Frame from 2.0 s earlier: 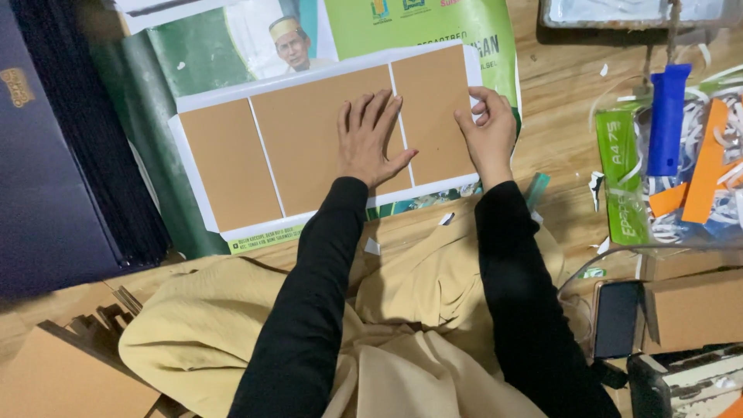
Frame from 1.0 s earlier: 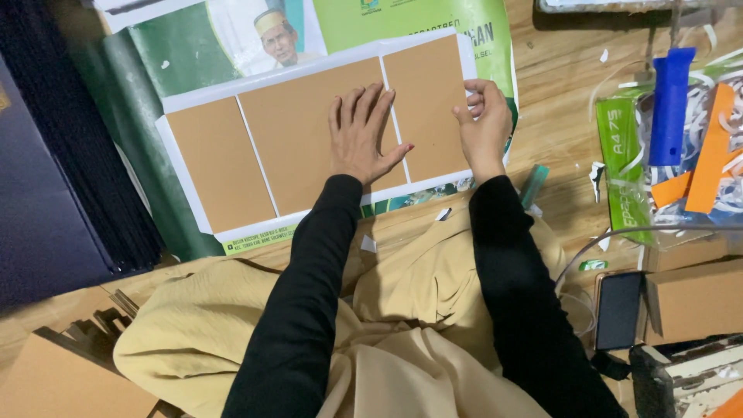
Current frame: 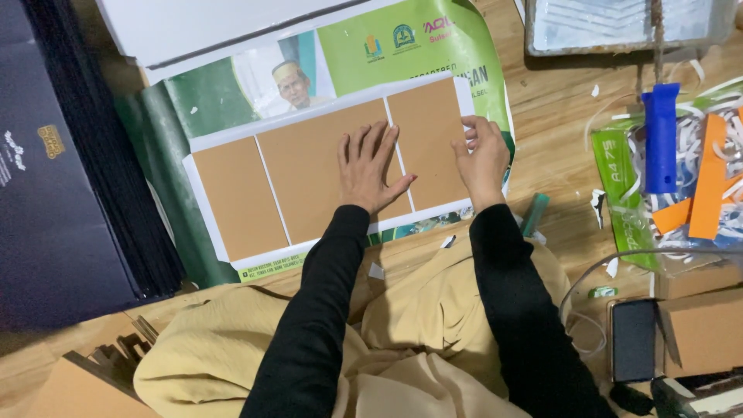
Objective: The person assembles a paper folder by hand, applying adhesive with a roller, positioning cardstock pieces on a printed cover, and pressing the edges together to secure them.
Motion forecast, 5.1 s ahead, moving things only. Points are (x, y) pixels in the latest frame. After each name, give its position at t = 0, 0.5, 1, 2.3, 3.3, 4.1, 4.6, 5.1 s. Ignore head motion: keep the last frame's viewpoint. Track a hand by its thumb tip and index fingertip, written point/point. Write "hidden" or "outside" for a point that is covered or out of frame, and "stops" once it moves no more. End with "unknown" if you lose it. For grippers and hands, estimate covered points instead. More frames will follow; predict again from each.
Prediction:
right hand: (454, 147)/(464, 125) (454, 146)/(463, 125) (453, 146)/(461, 126) (451, 144)/(460, 124) (452, 142)/(459, 122) (453, 145)/(461, 124) (474, 134)/(465, 122) (492, 151)/(482, 142)

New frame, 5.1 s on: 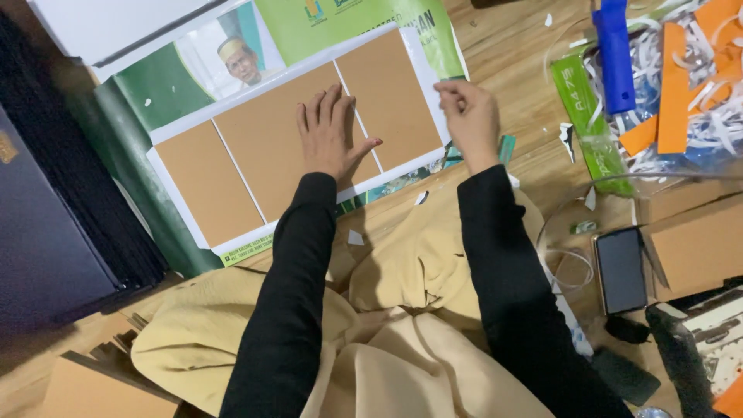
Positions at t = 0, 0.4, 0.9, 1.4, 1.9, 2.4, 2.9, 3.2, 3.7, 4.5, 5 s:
left hand: (381, 140)/(351, 101) (323, 213)/(300, 190) (341, 240)/(325, 215) (336, 230)/(326, 219) (245, 249)/(273, 236) (241, 244)/(266, 236) (240, 245)/(259, 232) (239, 245)/(256, 236) (228, 246)/(247, 235) (217, 243)/(240, 228) (218, 240)/(238, 223)
right hand: (447, 97)/(436, 89) (398, 147)/(390, 135) (406, 176)/(403, 159) (438, 155)/(437, 151) (448, 158)/(440, 164) (439, 164)/(437, 165) (430, 163)/(427, 158) (428, 167)/(425, 163) (430, 163)/(423, 159) (419, 161)/(416, 157) (417, 159)/(416, 152)

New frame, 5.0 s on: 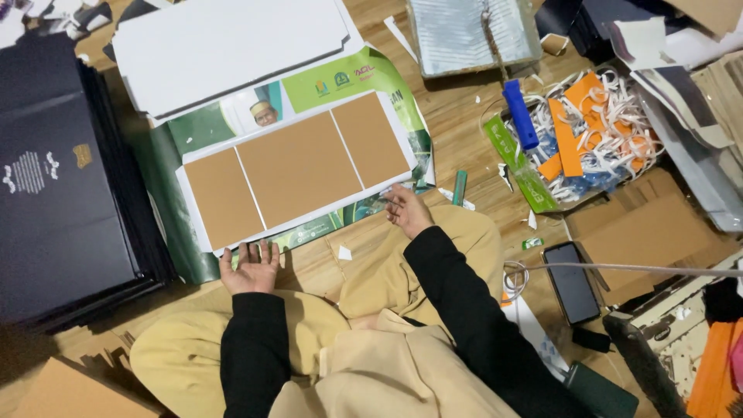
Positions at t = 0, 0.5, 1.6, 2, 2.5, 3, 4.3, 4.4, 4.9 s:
left hand: (226, 249)/(242, 245) (232, 251)/(246, 248) (261, 239)/(272, 233) (263, 240)/(273, 233) (263, 240)/(274, 233) (272, 234)/(278, 231) (297, 230)/(304, 229) stops
right hand: (393, 189)/(392, 187) (389, 192)/(392, 188) (386, 193)/(392, 187) (384, 195)/(393, 188) (384, 196)/(393, 189) (383, 196)/(392, 189) (374, 211)/(372, 212) (370, 215)/(371, 210) (347, 221)/(340, 197)

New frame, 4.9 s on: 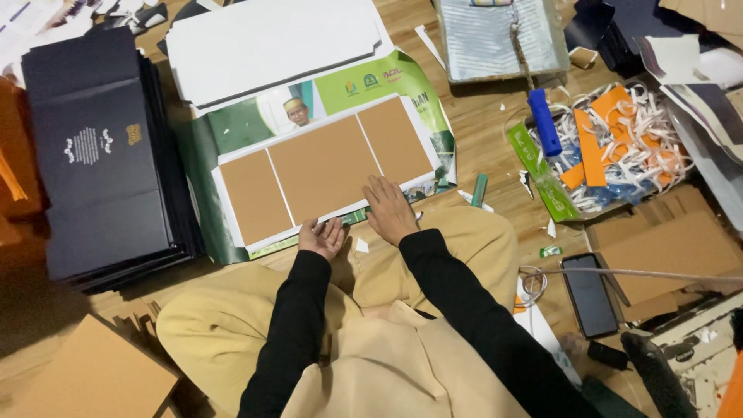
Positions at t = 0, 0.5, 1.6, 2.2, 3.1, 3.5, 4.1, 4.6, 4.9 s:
left hand: (317, 221)/(322, 224) (314, 218)/(323, 223) (293, 204)/(310, 215) (344, 217)/(337, 210) (386, 196)/(372, 187) (386, 196)/(375, 188) (391, 195)/(374, 187) (388, 192)/(376, 189) (387, 190)/(377, 188)
right hand: (368, 213)/(363, 189) (361, 207)/(357, 193) (356, 207)/(359, 194) (357, 210)/(360, 196) (391, 192)/(391, 169) (410, 184)/(411, 159) (409, 184)/(411, 156) (416, 158)/(421, 151) (477, 186)/(493, 174)

